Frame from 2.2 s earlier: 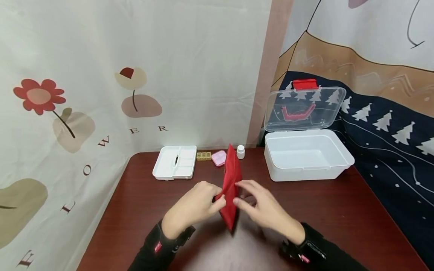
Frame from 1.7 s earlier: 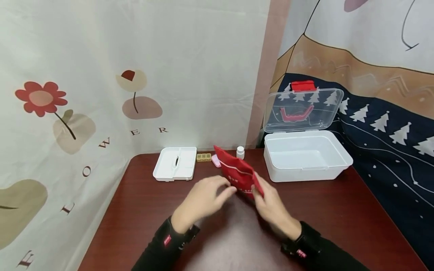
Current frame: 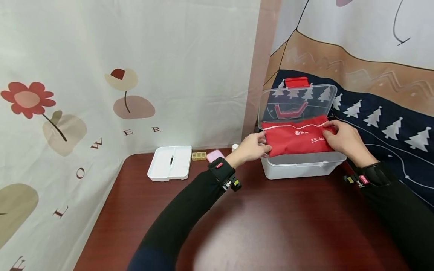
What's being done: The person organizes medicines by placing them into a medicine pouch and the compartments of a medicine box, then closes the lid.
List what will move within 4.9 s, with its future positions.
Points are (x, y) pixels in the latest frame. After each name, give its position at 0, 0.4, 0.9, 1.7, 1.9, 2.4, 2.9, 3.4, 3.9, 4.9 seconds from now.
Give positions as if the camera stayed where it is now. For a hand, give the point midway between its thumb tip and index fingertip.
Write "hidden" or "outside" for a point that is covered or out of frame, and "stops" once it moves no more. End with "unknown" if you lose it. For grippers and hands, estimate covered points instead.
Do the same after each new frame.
red medicine pouch: (298, 137) (295, 147) (294, 151) (290, 150) stops
white compartment tray: (170, 163) (170, 163) (170, 163) (170, 163) (170, 163) (170, 163) (171, 162) (169, 164) (171, 165) (184, 173)
left hand: (272, 139) (278, 149) (280, 155) (268, 156) (248, 161) (180, 157) (151, 164) (149, 170) (150, 173) (163, 177)
right hand: (329, 127) (319, 139) (319, 147) (281, 149) (259, 170) (214, 183) (191, 174) (190, 174) (193, 174) (207, 187)

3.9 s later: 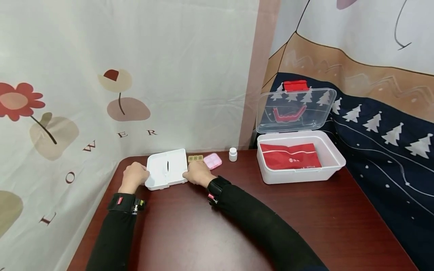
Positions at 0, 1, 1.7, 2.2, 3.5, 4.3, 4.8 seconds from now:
white compartment tray: (167, 169) (179, 178) (225, 194) stops
left hand: (145, 177) (158, 181) (201, 200) (204, 196) (193, 161) (193, 160) (194, 156)
right hand: (189, 178) (203, 192) (255, 210) (253, 197) (247, 184) stops

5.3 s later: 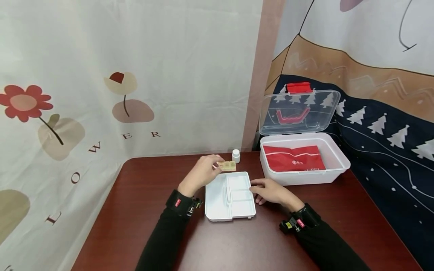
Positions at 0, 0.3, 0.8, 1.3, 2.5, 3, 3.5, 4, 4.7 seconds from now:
yellow pill case: (227, 166) (236, 176) (239, 179) stops
pink square pill case: (215, 162) (215, 162) (215, 162) (215, 162) (216, 162) (217, 162) (214, 160) (214, 170) (215, 194)
left hand: (223, 166) (232, 176) (236, 180) (237, 181) (215, 161) (217, 164) (214, 161) (214, 173) (214, 196)

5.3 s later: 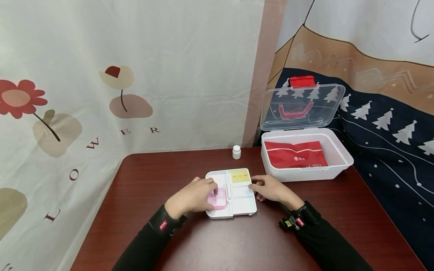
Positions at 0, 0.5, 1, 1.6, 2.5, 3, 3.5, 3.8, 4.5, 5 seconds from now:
pink square pill case: (217, 199) (217, 201) (207, 205) stops
small white medicine bottle: (237, 152) (237, 152) (237, 152) (237, 152) (236, 153) (235, 154) (233, 152) (233, 166) (236, 203) (235, 204)
left hand: (214, 203) (217, 194) (210, 174) (208, 178) (207, 178) stops
right hand: (251, 185) (252, 185) (251, 185) (254, 179) (238, 151) (238, 153) (236, 150) (235, 166) (237, 205) (236, 203)

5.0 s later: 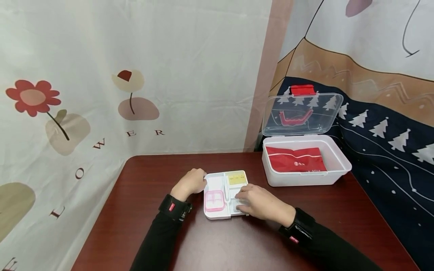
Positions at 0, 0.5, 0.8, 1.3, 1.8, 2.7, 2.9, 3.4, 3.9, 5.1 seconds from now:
white compartment tray: (227, 195) (227, 195) (227, 195) (228, 194) (227, 184) (288, 147) (295, 147) (296, 152) (296, 151) (292, 155)
small white medicine bottle: (238, 204) (316, 162) stops
left hand: (207, 179) (205, 179) (204, 187) (206, 188) (203, 178) (261, 149) (269, 149) (272, 155) (271, 152) (268, 148)
right hand: (238, 205) (251, 186) (251, 186) (250, 187) (250, 177) (311, 137) (318, 136) (318, 143) (318, 141) (321, 142)

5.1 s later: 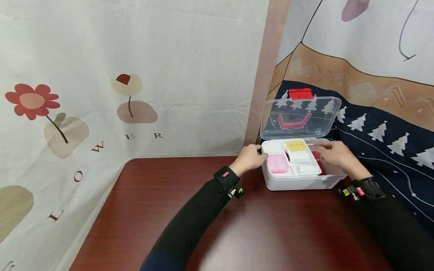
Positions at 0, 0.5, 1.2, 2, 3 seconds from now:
white medicine box with clear lid: (304, 160) (304, 160) (304, 164) (284, 181) (234, 169)
left hand: (266, 151) (264, 142) (264, 142) (242, 157) (198, 151)
right hand: (320, 145) (336, 134) (337, 138) (321, 153) (271, 139)

